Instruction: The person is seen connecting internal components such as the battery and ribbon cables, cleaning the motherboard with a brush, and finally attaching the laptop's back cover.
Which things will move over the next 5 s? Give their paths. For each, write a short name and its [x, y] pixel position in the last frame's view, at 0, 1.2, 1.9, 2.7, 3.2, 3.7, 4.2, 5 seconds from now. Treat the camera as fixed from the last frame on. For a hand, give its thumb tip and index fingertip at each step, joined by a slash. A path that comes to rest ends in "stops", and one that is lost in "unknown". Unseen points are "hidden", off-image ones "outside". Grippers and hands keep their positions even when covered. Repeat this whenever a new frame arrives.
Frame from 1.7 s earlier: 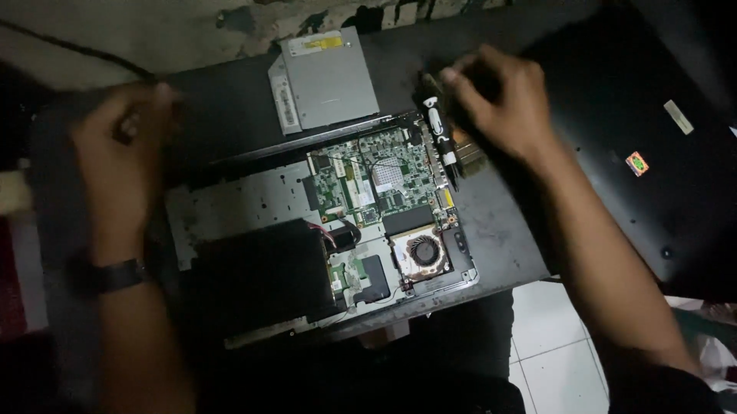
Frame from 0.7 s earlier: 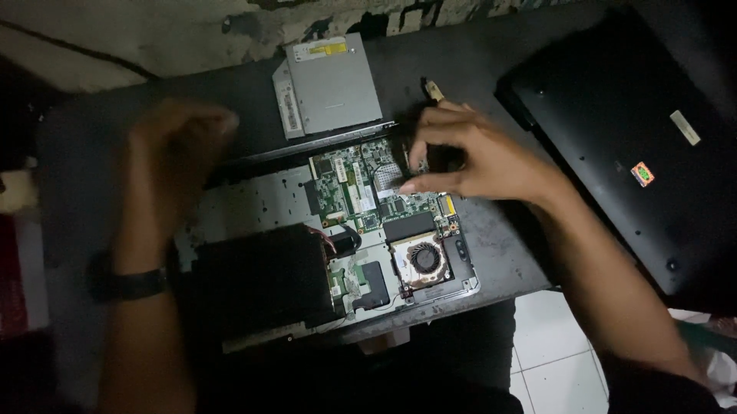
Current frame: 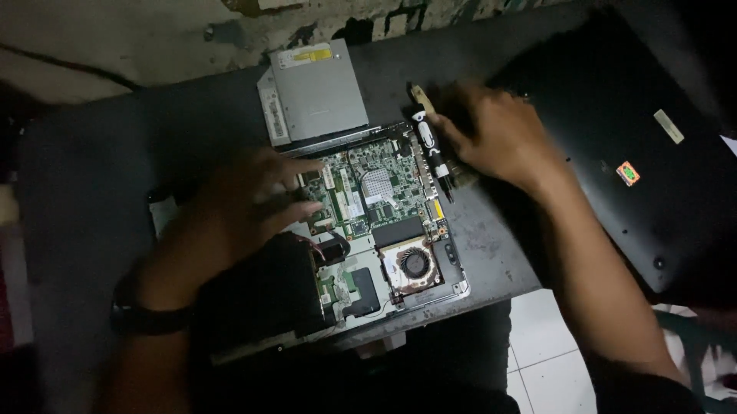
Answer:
wooden-handled paintbrush: [438, 133] [436, 90] [418, 117] [430, 117] [427, 120] [431, 113] [408, 116] [356, 130]
left hand: [312, 209]/[319, 173] [320, 235]/[333, 218] [313, 235]/[328, 214] [315, 233]/[329, 215] [320, 233]/[330, 219] [322, 234]/[329, 219] [320, 237]/[328, 220] [307, 242]/[325, 217]
right hand: [437, 125]/[444, 94] [425, 101]/[463, 66] [418, 116]/[437, 107] [427, 119]/[437, 121] [420, 119]/[428, 129] [427, 119]/[430, 115] [398, 117]/[408, 115] [349, 137]/[360, 131]

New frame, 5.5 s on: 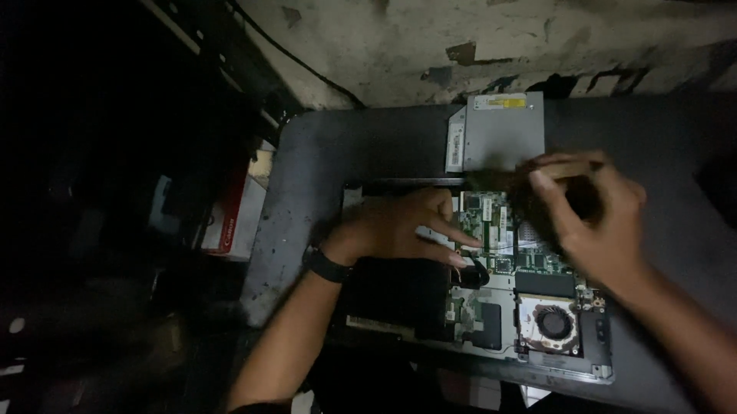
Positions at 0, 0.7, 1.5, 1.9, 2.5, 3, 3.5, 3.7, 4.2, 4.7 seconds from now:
wooden-handled paintbrush: [537, 173] [544, 188] [551, 183] [578, 187] [586, 191] [587, 197] [621, 158] [626, 152] [622, 160] [646, 270]
right hand: [542, 181]/[545, 164] [542, 188]/[549, 179] [554, 182]/[563, 173] [575, 178]/[581, 175] [581, 180]/[583, 187] [572, 191]/[583, 200] [608, 146]/[603, 151] [609, 140]/[609, 152] [604, 137]/[600, 150] [629, 264]/[631, 279]

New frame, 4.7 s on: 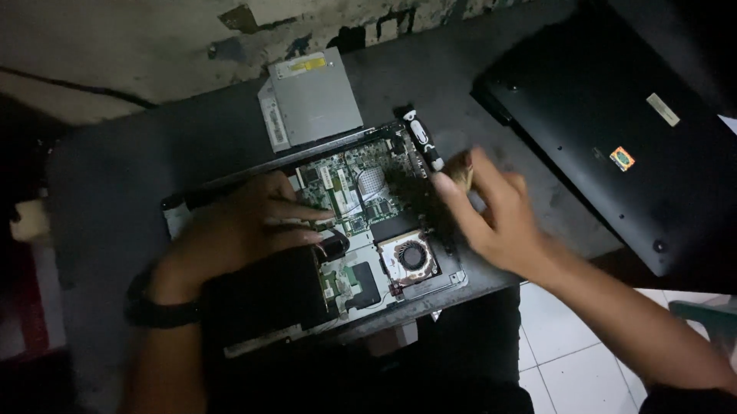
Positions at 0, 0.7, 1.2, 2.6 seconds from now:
wooden-handled paintbrush: [455, 184] [465, 321] [318, 393] [507, 171]
left hand: [315, 244]/[326, 223] [316, 242]/[328, 220] [307, 242]/[324, 222] [254, 171]/[260, 155]
right hand: [440, 185]/[447, 196] [480, 335]/[463, 341] [324, 402]/[314, 408] [542, 138]/[549, 105]

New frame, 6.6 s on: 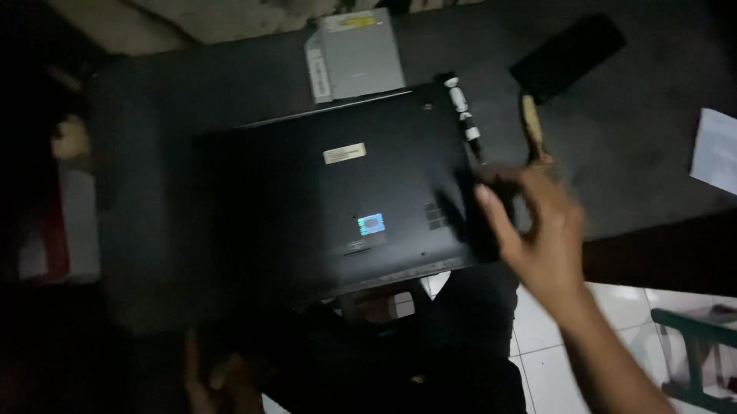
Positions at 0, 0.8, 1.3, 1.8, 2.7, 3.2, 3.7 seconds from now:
black laptop back cover: [336, 195] [357, 233] [356, 235] [351, 237] [358, 232] [345, 253] [350, 254]
laptop body: [336, 200] [357, 236] [356, 238] [351, 240] [358, 236] [345, 256] [350, 257]
right hand: [475, 194]/[481, 180] [496, 284]/[502, 265] [501, 278]/[486, 306] [445, 284]/[430, 348] [423, 292]/[397, 335] [491, 290]/[468, 283] [493, 288]/[465, 296]

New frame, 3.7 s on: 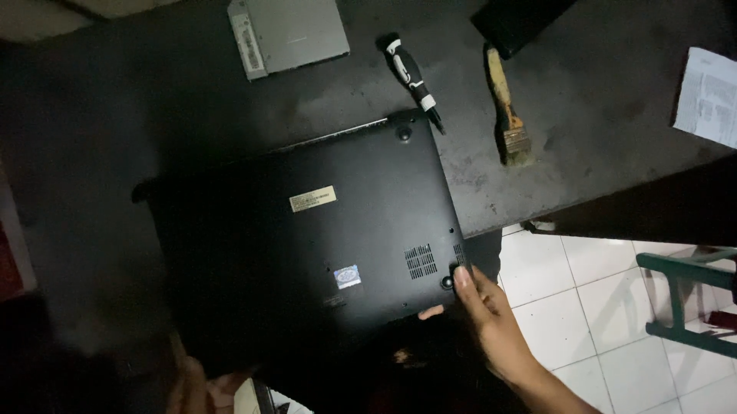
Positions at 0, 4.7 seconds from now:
black and white screwdriver: [415, 83] outside
black laptop back cover: [313, 241] [319, 186]
laptop body: [313, 245] [319, 190]
left hand: [180, 356]/[228, 359] [230, 264]/[252, 242]
right hand: [459, 270]/[432, 279] outside

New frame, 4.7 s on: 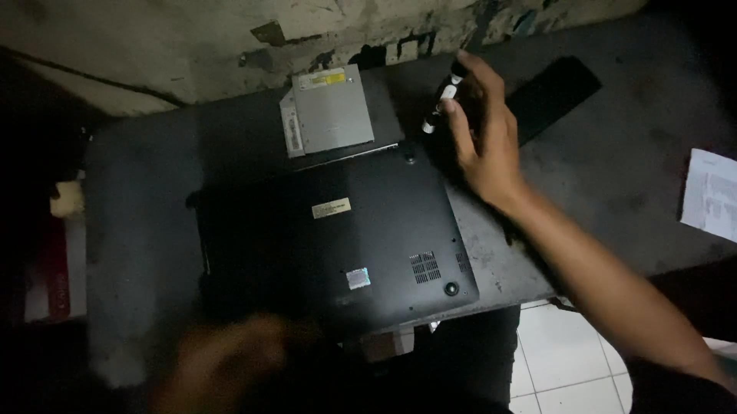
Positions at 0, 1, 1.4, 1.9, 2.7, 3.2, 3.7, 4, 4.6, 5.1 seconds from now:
black and white screwdriver: [444, 101] [468, 108] [450, 107] [452, 106] [435, 107] [322, 130] [315, 154] [315, 154] [311, 157] [317, 157]
left hand: [250, 315]/[272, 296] [262, 176]/[257, 186] [255, 167]/[246, 192] [258, 162]/[240, 189] [270, 168]/[246, 192] [266, 167]/[250, 189] [260, 161]/[258, 185] [251, 158]/[249, 184] [250, 159]/[246, 186] [233, 159]/[231, 172]
right hand: [450, 103]/[465, 60] [438, 125]/[460, 96] [432, 140]/[461, 75] [433, 141]/[457, 75] [420, 141]/[454, 70] [314, 156]/[331, 84] [308, 180]/[304, 120] [311, 177]/[303, 122] [317, 177]/[301, 129] [307, 169]/[302, 118]

